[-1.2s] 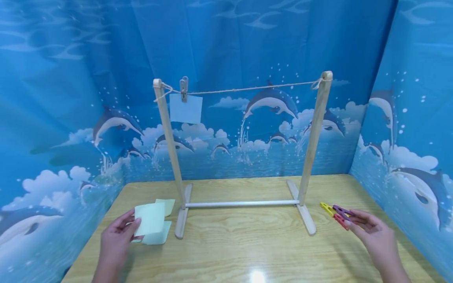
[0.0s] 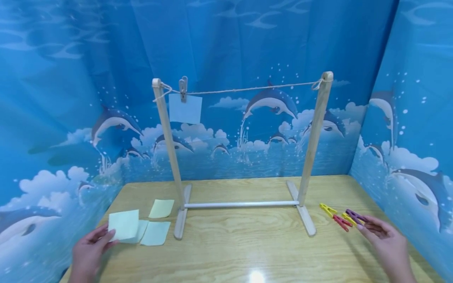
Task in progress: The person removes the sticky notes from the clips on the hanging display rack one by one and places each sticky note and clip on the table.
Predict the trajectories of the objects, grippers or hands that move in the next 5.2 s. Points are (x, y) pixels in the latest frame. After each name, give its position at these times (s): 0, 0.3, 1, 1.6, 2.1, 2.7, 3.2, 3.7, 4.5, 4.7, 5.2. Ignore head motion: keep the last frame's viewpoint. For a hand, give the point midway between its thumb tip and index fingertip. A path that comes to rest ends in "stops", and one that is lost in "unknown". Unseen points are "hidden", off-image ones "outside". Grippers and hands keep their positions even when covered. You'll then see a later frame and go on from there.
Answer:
light green sticky note: (124, 225) (122, 227) (113, 229) (111, 231) (114, 233) (114, 235) (115, 234) (105, 239) stops
purple clothespin: (355, 216) (359, 219) (365, 223) (367, 224) (365, 222) (370, 222) (370, 224) hidden hidden hidden hidden
left hand: (112, 227) (108, 230) (100, 231) (97, 235) (99, 236) (102, 235) (106, 233) (115, 226) (129, 214) (135, 209) (149, 196)
right hand: (358, 221) (363, 223) (371, 225) (373, 225) (371, 225) (376, 227) (375, 227) (367, 214) (349, 202) (344, 200) (329, 188)

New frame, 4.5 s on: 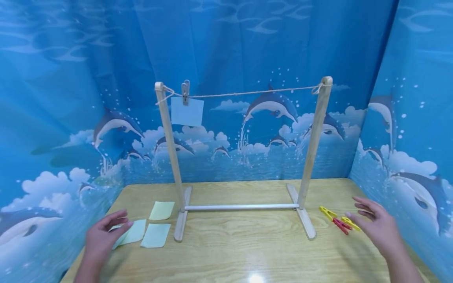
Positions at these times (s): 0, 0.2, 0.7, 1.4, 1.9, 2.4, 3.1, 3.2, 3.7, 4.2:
left hand: (130, 216) (136, 211) (150, 198) (167, 182) (173, 174) (185, 166) (193, 153) (194, 151) (199, 143) (201, 136)
right hand: (349, 205) (344, 202) (329, 191) (312, 177) (302, 168) (288, 155) (268, 136) (265, 133) (243, 118) (221, 107)

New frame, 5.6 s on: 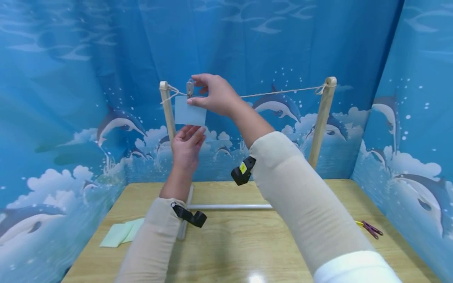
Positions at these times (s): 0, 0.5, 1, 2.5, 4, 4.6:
light blue sticky note: (190, 112) (190, 112) (189, 114) (189, 127) (187, 153) (177, 170)
grey clothespin: (190, 91) (191, 91) (194, 91) (233, 107) (283, 151) (304, 169)
left hand: (198, 124) (196, 124) (192, 126) (184, 139) (174, 160) (165, 176)
right hand: (189, 87) (186, 87) (194, 81) (232, 104) (288, 151) (310, 171)

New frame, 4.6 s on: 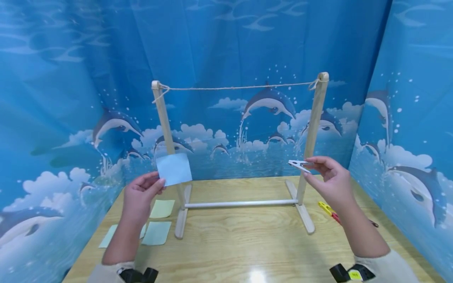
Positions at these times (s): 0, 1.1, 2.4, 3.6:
light blue sticky note: (174, 169) (165, 198) (147, 201) (147, 206)
grey clothespin: (299, 165) (325, 189) (338, 217) (332, 228)
left hand: (162, 176) (153, 202) (135, 205) (135, 212)
right hand: (305, 166) (330, 191) (341, 220) (336, 232)

